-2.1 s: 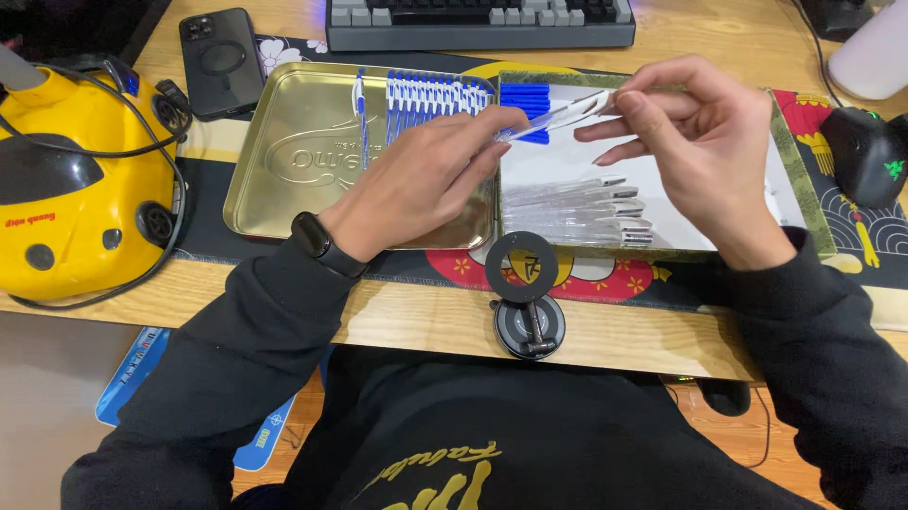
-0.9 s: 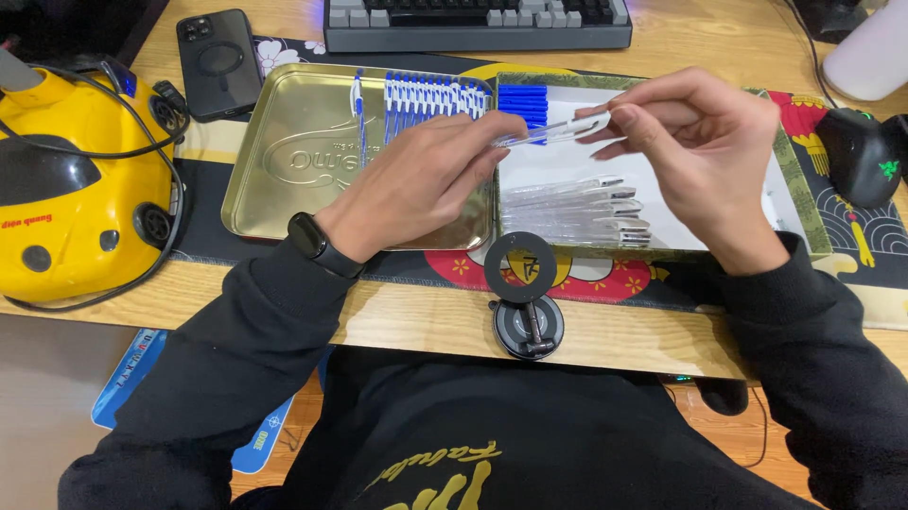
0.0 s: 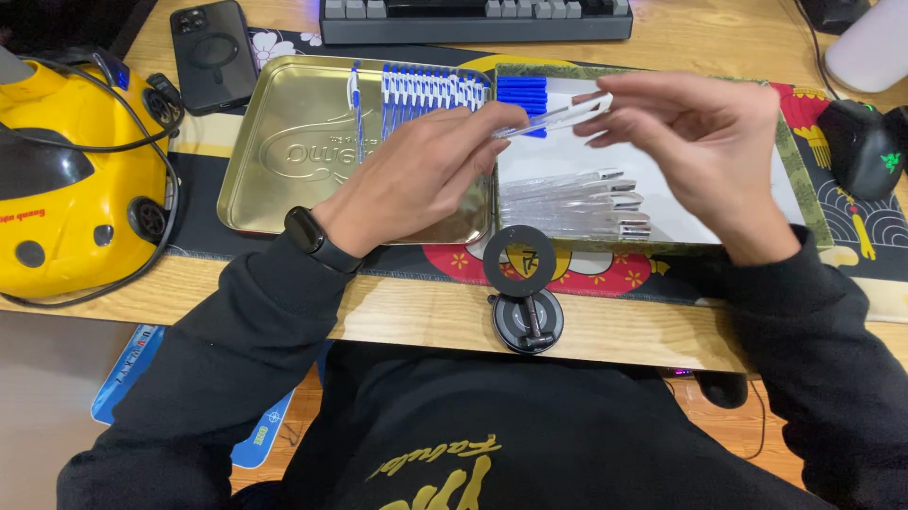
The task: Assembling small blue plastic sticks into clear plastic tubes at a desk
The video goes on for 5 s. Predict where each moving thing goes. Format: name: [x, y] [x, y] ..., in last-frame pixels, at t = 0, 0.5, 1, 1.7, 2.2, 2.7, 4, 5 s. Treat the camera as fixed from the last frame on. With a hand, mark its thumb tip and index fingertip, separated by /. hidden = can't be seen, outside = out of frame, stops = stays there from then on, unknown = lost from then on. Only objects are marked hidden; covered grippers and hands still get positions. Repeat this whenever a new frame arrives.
thin blue ink refill: hidden [693, 126] [683, 135] [674, 104] [699, 103] [711, 82] [690, 80] [648, 105]
left hand: [500, 149]/[521, 126] [506, 151]/[524, 126] [506, 151]/[524, 126] [502, 152]/[523, 125] [498, 149]/[522, 123] [484, 145]/[526, 99] [466, 141]/[525, 104] [480, 152]/[532, 115]
right hand: [603, 115]/[600, 90] [706, 114]/[702, 113] [699, 138]/[701, 144] [681, 121]/[661, 105] [672, 82]/[671, 90] [701, 75]/[660, 88] [690, 63]/[640, 91] [640, 97]/[580, 95]

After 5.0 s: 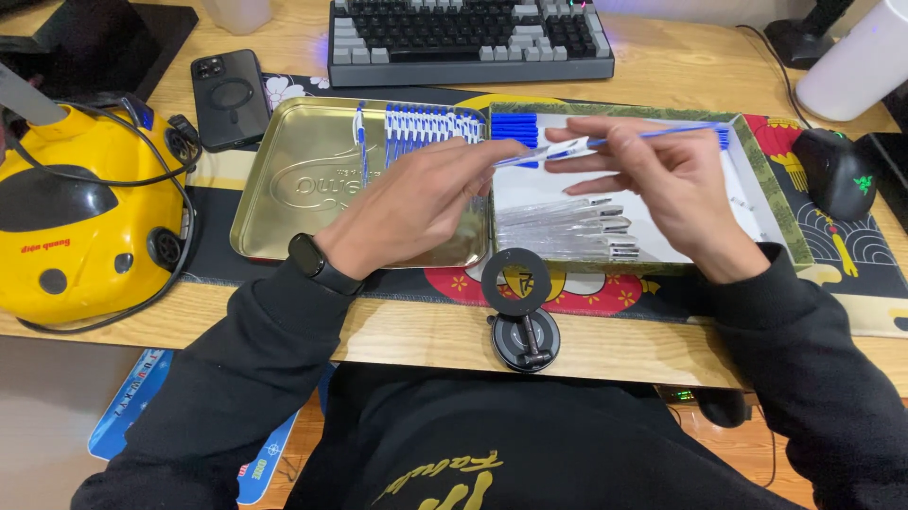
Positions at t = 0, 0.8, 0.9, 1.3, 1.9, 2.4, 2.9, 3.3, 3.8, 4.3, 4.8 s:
clear pen barrel with white clip: [525, 157] [525, 158] [524, 160] [523, 160] [522, 163] [519, 159] [520, 154] [506, 173] [520, 158] hidden hidden
thin blue ink refill: [624, 139] [525, 158] [524, 160] [523, 160] [522, 163] [519, 159] hidden hidden hidden hidden hidden
short blue plastic plunger: hidden hidden hidden hidden hidden hidden [586, 143] [561, 161] [572, 146] [566, 151] [553, 149]
left hand: [476, 182]/[522, 148] [493, 180]/[512, 160] [491, 181]/[509, 162] [489, 183]/[510, 165] [488, 185]/[513, 164] [484, 179]/[509, 157] [467, 179]/[528, 133] [501, 187]/[516, 158] [491, 177]/[535, 141] stops
right hand: [615, 132]/[565, 130] [526, 192]/[523, 181] [523, 186]/[519, 180] [516, 176]/[521, 170] [518, 178]/[524, 164] [541, 169]/[546, 147] [573, 154]/[561, 141] [539, 175]/[526, 158] [553, 154]/[551, 144] [541, 151]/[540, 169] [567, 141]/[555, 159]

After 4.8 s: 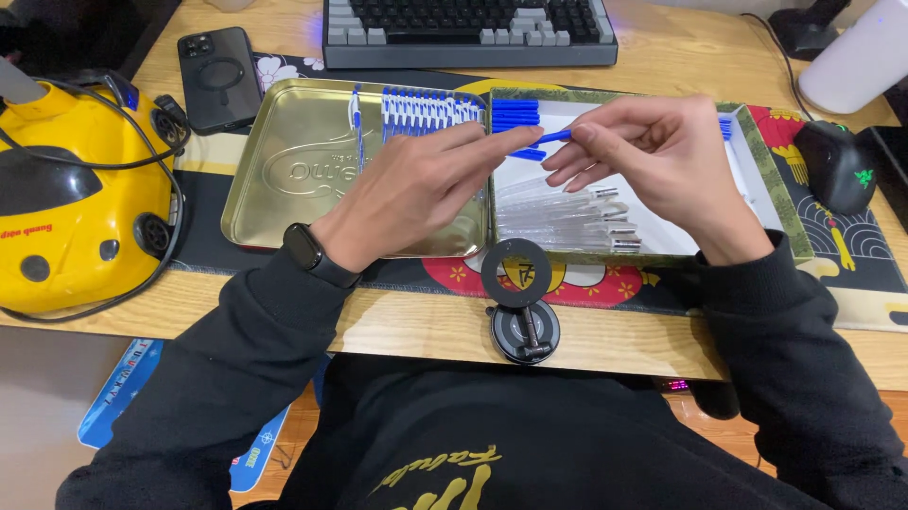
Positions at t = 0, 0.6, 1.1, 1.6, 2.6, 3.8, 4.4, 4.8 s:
clear pen barrel with white clip: hidden [508, 150] [498, 165] [505, 162] [513, 147] [365, 107] hidden hidden
short blue plastic plunger: [559, 136] [550, 136] [535, 155] [528, 156] [537, 142] hidden hidden hidden
left hand: [493, 163]/[536, 129] [500, 169]/[535, 128] [493, 177]/[532, 144] [503, 173]/[542, 141] [512, 160]/[529, 142] [351, 121]/[343, 138] [357, 120]/[346, 143] [348, 123]/[343, 139]
right hand: [574, 128]/[560, 147] [573, 127]/[564, 130] [547, 160]/[540, 167] [541, 157]/[513, 160] [545, 152]/[526, 144] [556, 206]/[539, 205] [567, 198]/[548, 192] [565, 185]/[549, 186]

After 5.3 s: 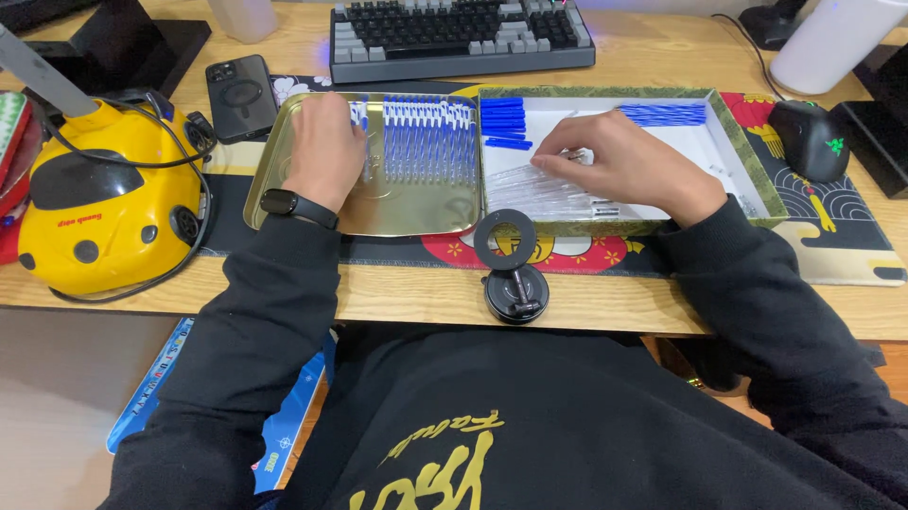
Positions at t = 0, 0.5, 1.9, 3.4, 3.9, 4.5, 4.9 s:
clear pen barrel with white clip: [522, 169] [522, 169] [529, 162] [534, 110] [510, 127] [516, 124] [514, 121]
left hand: [344, 128]/[336, 141] [362, 106]/[351, 134] [392, 125]/[367, 152] [430, 102]/[432, 82] [476, 147]/[488, 136] stops
right hand: [536, 164]/[538, 171] [564, 144]/[565, 153] [578, 146]/[572, 151] [587, 93]/[584, 82] [563, 118]/[558, 114] [666, 139]/[662, 136] [716, 193]/[712, 178]

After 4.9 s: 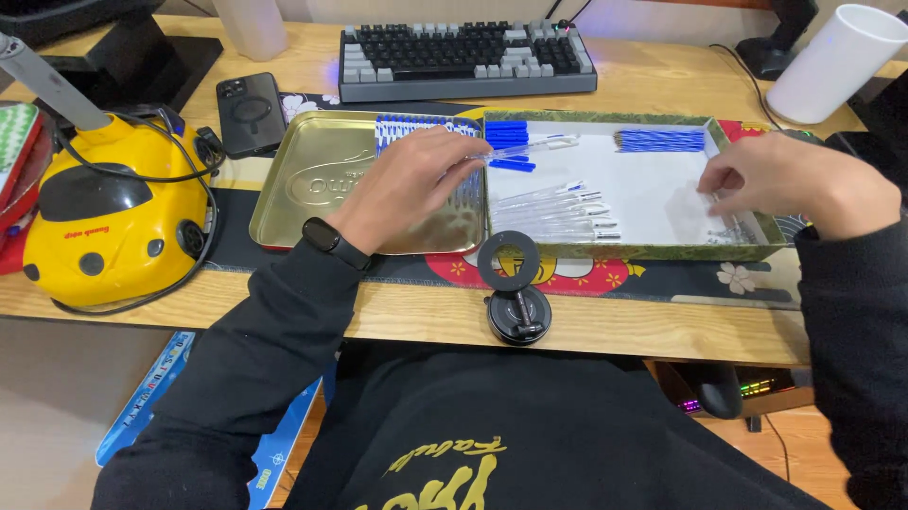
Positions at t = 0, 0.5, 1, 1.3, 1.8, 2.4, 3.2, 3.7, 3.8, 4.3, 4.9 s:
clear pen barrel with white clip: [522, 147] [521, 152] [526, 150] [525, 141] [529, 135] [525, 141] [512, 154] [495, 175] [495, 176] [491, 165] [491, 160]
left hand: [481, 167]/[490, 153] [481, 170]/[489, 158] [482, 172]/[491, 158] [480, 165]/[486, 150] [480, 163]/[487, 152] [481, 165]/[485, 156] [486, 174]/[490, 164] [498, 182]/[513, 169] [497, 186]/[512, 171] [496, 173]/[506, 161] [499, 176]/[501, 151]
right hand: [715, 217]/[711, 202] [722, 204]/[713, 202] [589, 144]/[583, 146] [585, 123]/[583, 122] [595, 113]/[589, 113] [587, 127]/[574, 120] [570, 144]/[552, 130] [543, 168]/[527, 150] [540, 171]/[524, 151] [581, 125]/[553, 129] [584, 159]/[575, 165]

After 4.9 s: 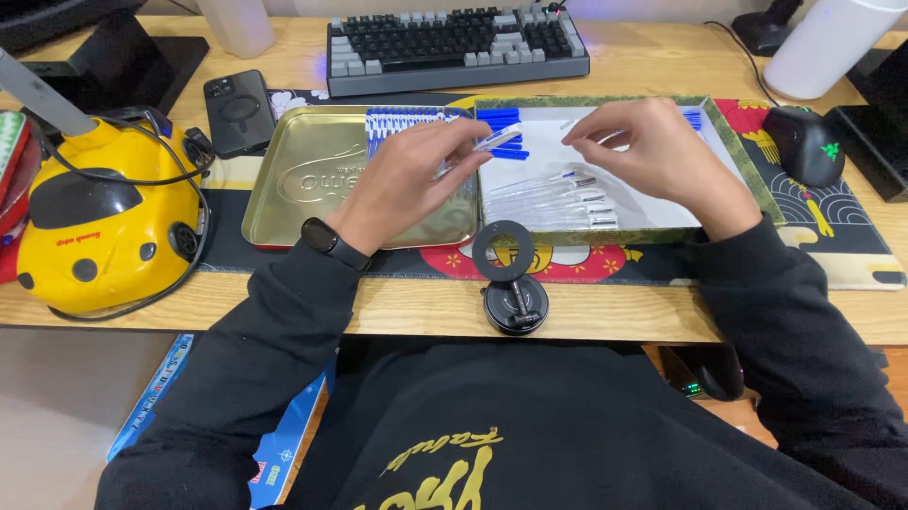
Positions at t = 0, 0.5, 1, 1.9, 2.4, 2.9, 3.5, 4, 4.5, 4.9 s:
thin blue ink refill: hidden [651, 136] [657, 138] [649, 148] [647, 147] [648, 148] [634, 152] stops
right hand: [575, 143]/[566, 149] [650, 141]/[646, 137] [647, 146]/[636, 142] [652, 150]/[638, 148] [649, 151]/[637, 150] [648, 151]/[637, 151] [646, 152]/[640, 155] [646, 163]/[647, 166] stops

